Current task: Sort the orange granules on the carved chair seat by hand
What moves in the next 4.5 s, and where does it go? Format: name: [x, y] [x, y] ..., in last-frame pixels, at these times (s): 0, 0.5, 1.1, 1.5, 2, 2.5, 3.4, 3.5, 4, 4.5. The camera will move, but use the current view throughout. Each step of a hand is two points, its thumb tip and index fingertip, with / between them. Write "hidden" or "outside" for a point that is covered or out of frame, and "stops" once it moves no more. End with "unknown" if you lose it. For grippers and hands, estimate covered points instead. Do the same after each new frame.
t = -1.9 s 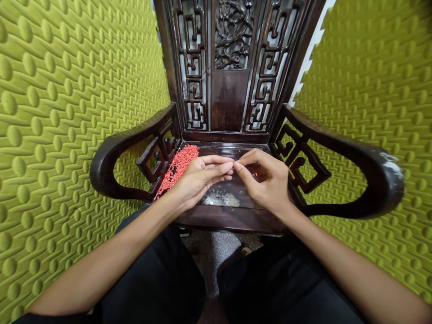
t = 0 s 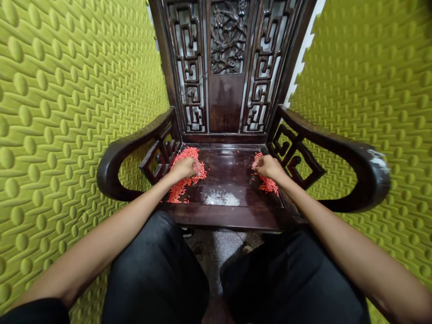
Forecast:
left hand: [198, 176]/[198, 173] [193, 187]/[193, 185] [196, 179]/[193, 180] [206, 176]/[201, 179] [218, 175]/[219, 178] [214, 181]/[214, 182] [216, 173]/[215, 179] [216, 175]/[215, 179] [219, 173]/[216, 177] [217, 173]/[215, 176]
right hand: [256, 170]/[253, 170] [221, 199]/[221, 195] [222, 200]/[219, 199] [225, 194]/[219, 196] [224, 189]/[218, 192] [223, 184]/[216, 187] [216, 178]/[215, 172] [215, 179]/[213, 174] [216, 177]/[213, 175] [219, 176]/[211, 176]

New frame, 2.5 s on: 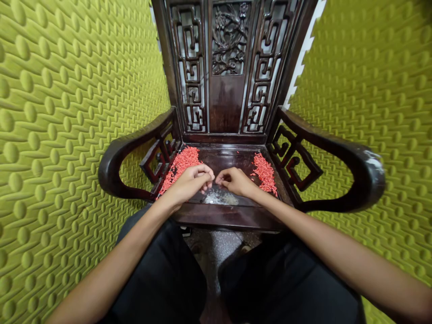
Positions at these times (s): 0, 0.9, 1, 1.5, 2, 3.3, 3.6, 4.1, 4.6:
left hand: [213, 179]/[213, 180] [215, 171]/[214, 177] stops
right hand: [222, 183]/[216, 185] [216, 175]/[214, 170] [214, 176]/[212, 171] [216, 175]/[213, 173] [218, 174]/[210, 173] [222, 174]/[218, 175] [223, 175]/[220, 177] [228, 179]/[222, 180] [229, 181]/[221, 182]

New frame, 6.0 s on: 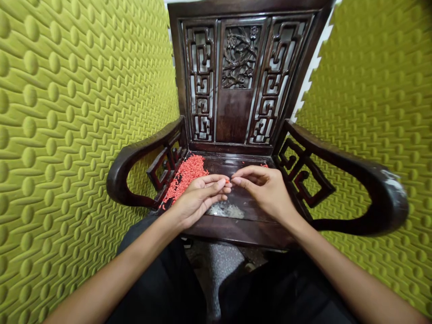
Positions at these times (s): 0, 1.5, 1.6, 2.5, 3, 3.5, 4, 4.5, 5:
left hand: [228, 184]/[228, 180] [227, 184]/[229, 183] [227, 183]/[229, 183] [229, 187]/[229, 188] [229, 189]/[230, 188] [228, 186]/[229, 188] [233, 187]/[232, 194] stops
right hand: [232, 180]/[233, 180] [233, 183]/[229, 182] [233, 182]/[230, 182] [234, 185]/[230, 191] [232, 186]/[229, 190] [232, 184]/[230, 187] [233, 184]/[231, 187] [231, 186]/[230, 191] [228, 189]/[229, 189]

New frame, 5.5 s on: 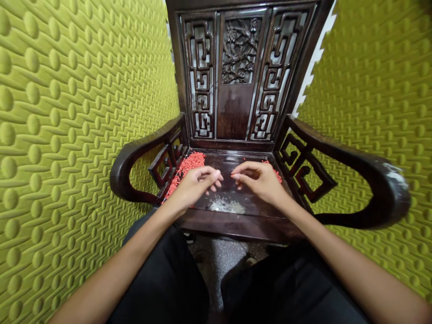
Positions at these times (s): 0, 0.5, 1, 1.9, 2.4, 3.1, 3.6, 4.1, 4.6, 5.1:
small orange granule: hidden hidden hidden hidden hidden hidden [219, 162] [236, 159] [234, 166] [228, 165]
left hand: [223, 172]/[221, 181] [204, 181]/[203, 180] [206, 185]/[203, 182] [203, 187]/[200, 184] [204, 183]/[201, 180] [205, 172]/[208, 172] [216, 165]/[219, 164] [238, 162]/[236, 160] [237, 168]/[235, 166] [230, 168]/[227, 165]

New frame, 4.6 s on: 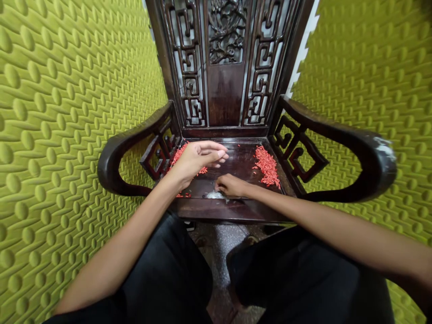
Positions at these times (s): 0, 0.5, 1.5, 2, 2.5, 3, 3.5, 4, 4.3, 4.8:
right hand: [221, 189]/[216, 193] [219, 185]/[217, 189] [229, 142]/[223, 144] [227, 145]/[221, 150] [226, 147]/[221, 152] [225, 151]/[219, 151] [229, 151]/[228, 148] [228, 154]/[229, 155] [230, 154]/[231, 158] [226, 155]/[229, 157]

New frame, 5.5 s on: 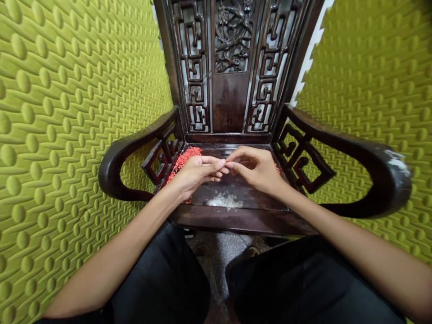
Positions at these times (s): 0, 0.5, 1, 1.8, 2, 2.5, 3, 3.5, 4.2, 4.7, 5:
small orange granule: hidden hidden hidden hidden hidden [219, 168] [226, 152] [232, 149] stops
left hand: [229, 163]/[227, 167] [202, 178]/[201, 174] [200, 180]/[197, 177] [207, 175]/[204, 174] [207, 174]/[209, 175] [220, 170]/[221, 170] [228, 151]/[227, 153] [231, 146]/[228, 153] [235, 147]/[224, 158] [235, 146]/[226, 157] [233, 145]/[224, 157]
right hand: [225, 165]/[227, 164] [259, 177]/[255, 175] [229, 193]/[227, 190] [232, 193]/[224, 196] [232, 192]/[223, 194] [227, 173]/[228, 172] [234, 149]/[237, 151] [235, 148]/[236, 145] [240, 152]/[232, 152] [237, 152]/[233, 150] [236, 152]/[234, 153]

